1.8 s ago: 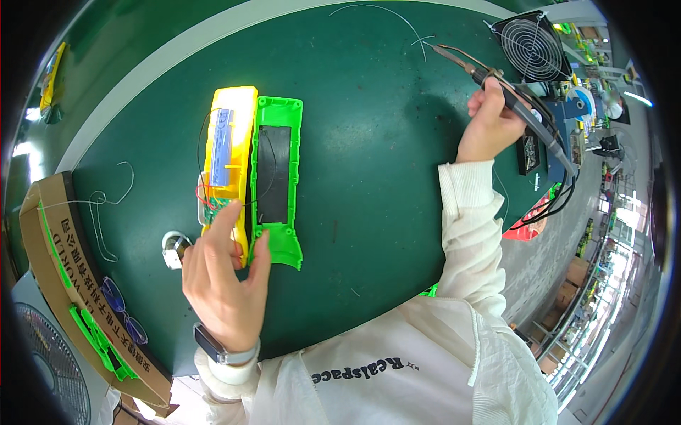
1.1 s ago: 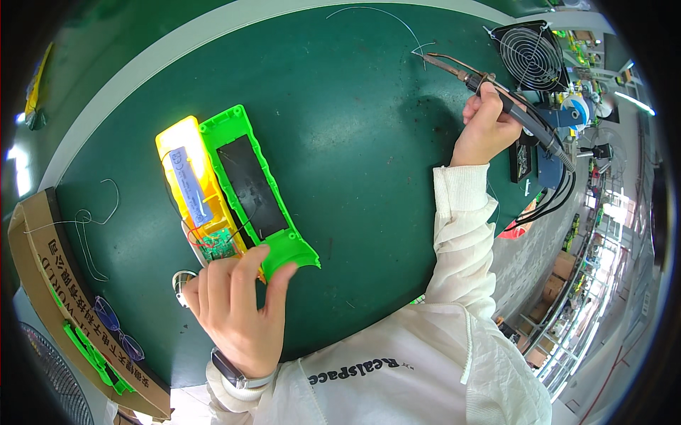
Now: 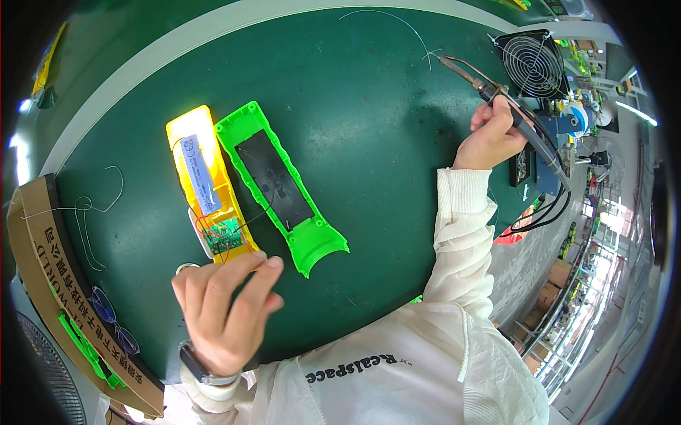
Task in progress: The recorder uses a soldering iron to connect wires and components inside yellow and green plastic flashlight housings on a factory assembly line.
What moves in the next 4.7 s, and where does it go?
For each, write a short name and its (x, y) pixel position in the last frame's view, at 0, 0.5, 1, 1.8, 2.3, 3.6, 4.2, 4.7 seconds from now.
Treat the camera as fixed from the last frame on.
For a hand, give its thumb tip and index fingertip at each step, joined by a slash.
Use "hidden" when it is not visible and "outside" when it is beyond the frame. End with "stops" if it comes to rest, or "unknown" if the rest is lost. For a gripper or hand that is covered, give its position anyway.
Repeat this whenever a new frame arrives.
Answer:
soldering iron: (502, 103) (482, 126) (439, 199) (404, 230) (398, 238) (411, 239) (405, 241) (400, 236)
left hand: (272, 293)/(272, 263) (247, 284)/(250, 260) (238, 228)/(243, 219) (292, 173)/(272, 171) (298, 179)/(286, 174) (276, 192)/(276, 180) (295, 197)/(281, 188) (292, 201)/(284, 195)
right hand: (501, 96)/(501, 102) (496, 127)/(492, 129) (462, 207)/(460, 186) (417, 246)/(433, 220) (403, 245)/(426, 225) (429, 251)/(437, 219) (419, 253)/(434, 223) (412, 246)/(422, 227)

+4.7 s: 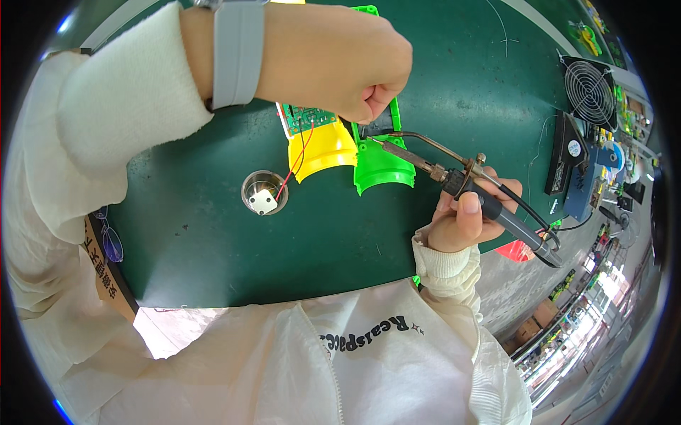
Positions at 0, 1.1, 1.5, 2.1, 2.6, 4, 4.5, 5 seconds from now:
soldering iron: (459, 185) (456, 183) (454, 180) (453, 178) (451, 183) (448, 185) stops
left hand: (365, 113)/(357, 104) (377, 95)/(365, 85) (378, 91)/(365, 83) (382, 92)/(374, 86) (382, 97)/(373, 91) (367, 97)/(359, 88) (366, 106)/(359, 95) (363, 100)/(357, 89)
right hand: (474, 194)/(478, 186) (468, 191)/(477, 182) (463, 186)/(478, 179) (466, 192)/(479, 180) (454, 194)/(476, 186) (445, 199)/(478, 187) stops

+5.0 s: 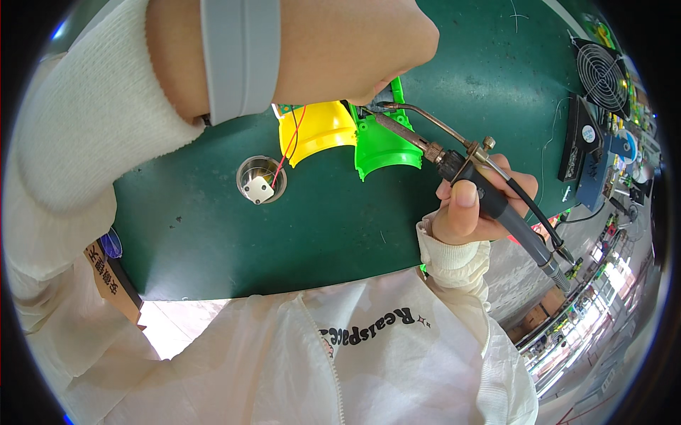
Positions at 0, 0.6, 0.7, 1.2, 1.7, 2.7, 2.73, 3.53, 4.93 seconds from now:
soldering iron: (455, 168) (458, 168) (455, 166) (456, 166) (458, 165) (459, 169) (458, 167) (484, 189) (516, 175)
green flashlight housing with black panel: (384, 122) (384, 122) (384, 122) (384, 122) (384, 122) (384, 122) (384, 122) (384, 122) (385, 55)
left hand: (357, 74)/(349, 61) (364, 81)/(356, 67) (357, 86)/(350, 72) (355, 80)/(348, 66) (352, 84)/(349, 69) (365, 76)/(355, 69) (364, 75)/(355, 68) (353, 74)/(341, 70) (347, 14)/(374, 7)
right hand: (450, 187)/(489, 172) (457, 185)/(493, 173) (454, 184)/(490, 171) (453, 184)/(491, 172) (455, 184)/(490, 171) (464, 191)/(491, 175) (460, 189)/(492, 174) (500, 213)/(511, 188) (526, 180)/(524, 174)

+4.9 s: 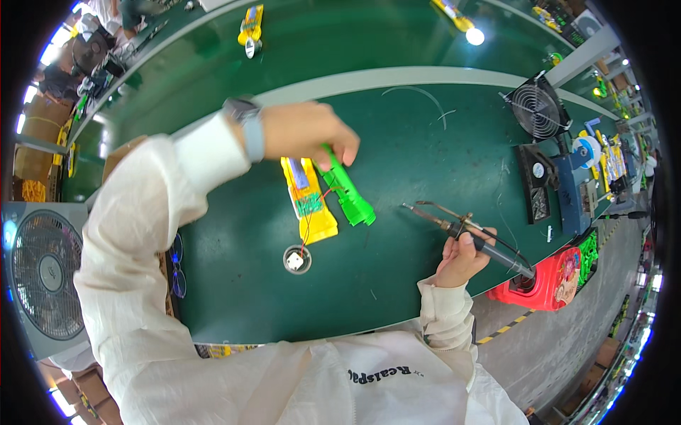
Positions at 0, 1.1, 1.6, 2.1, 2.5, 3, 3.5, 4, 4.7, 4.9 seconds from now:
soldering iron: (462, 233) (498, 142) (487, 138) (485, 141) (491, 139) (495, 143) (502, 135) (481, 147) (481, 159) (497, 157)
yellow flashlight housing with battery: (305, 194) (356, 124) (367, 25) (384, 21) (384, 21) (384, 21) (384, 21) (384, 21) (384, 21) hidden
green flashlight housing with black panel: (343, 187) (360, 103) (364, 16) (374, 13) (374, 13) (374, 13) (374, 13) (374, 13) (374, 13) hidden
yellow flashlight housing with battery: (451, 13) (451, 13) (451, 13) (451, 13) (449, 14) (414, 11) (268, 214) (292, 196) stops
green flashlight housing with black panel: hidden hidden hidden hidden hidden hidden (140, 297) (140, 297) (113, 289) (134, 267)
left hand: (328, 168)/(340, 161) (319, 107)/(325, 91) (338, 33)/(340, 16) (435, 24)/(419, 24) (454, 24)/(449, 26) (384, 24)/(385, 27) (230, 241)/(238, 231) (149, 262)/(146, 253) (83, 292)/(73, 276) (110, 320)/(101, 297)
right hand: (467, 232)/(472, 230) (487, 134)/(494, 138) (475, 124)/(489, 130) (474, 131)/(488, 138) (486, 133)/(493, 141) (487, 134)/(497, 143) (490, 118)/(498, 125) (469, 135)/(473, 138) (478, 154)/(484, 157) (489, 146)/(493, 151)

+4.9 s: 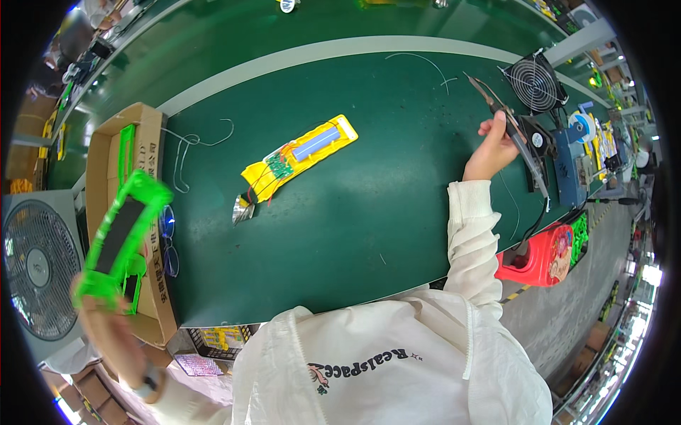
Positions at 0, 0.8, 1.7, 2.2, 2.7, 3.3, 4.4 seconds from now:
soldering iron: (507, 123) (498, 116) (496, 116) (498, 116) (482, 121) (485, 125) (502, 124)
green flashlight housing with black panel: (120, 238) (310, 196) (312, 195) stops
left hand: (94, 300)/(84, 273) (268, 218)/(265, 187) (290, 228)/(254, 193) (272, 227)/(242, 198) (247, 198)/(241, 183) (255, 179)/(248, 172) (326, 189)/(327, 177)
right hand: (500, 112)/(503, 118) (482, 102)/(492, 108) (481, 101)/(491, 108) (489, 106)/(499, 111) (484, 119)/(483, 122) (505, 131)/(486, 128) (506, 119)/(518, 131)

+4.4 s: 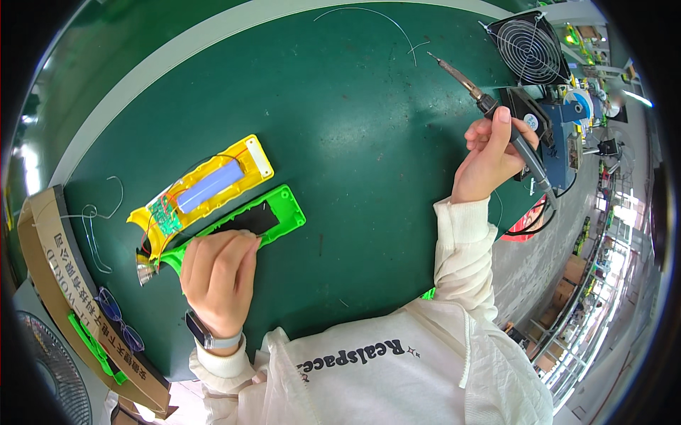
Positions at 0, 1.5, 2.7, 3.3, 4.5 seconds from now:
soldering iron: (493, 109) (478, 102) (370, 238) (351, 235) (348, 236)
left hand: (252, 242)/(246, 238) (247, 245)/(244, 238) (253, 222)/(246, 221) (252, 220)/(245, 221) (249, 218)/(245, 219)
right hand: (502, 107)/(514, 119) (479, 92)/(508, 103) (375, 250)/(421, 220) (354, 246)/(405, 221) (350, 248)/(404, 214)

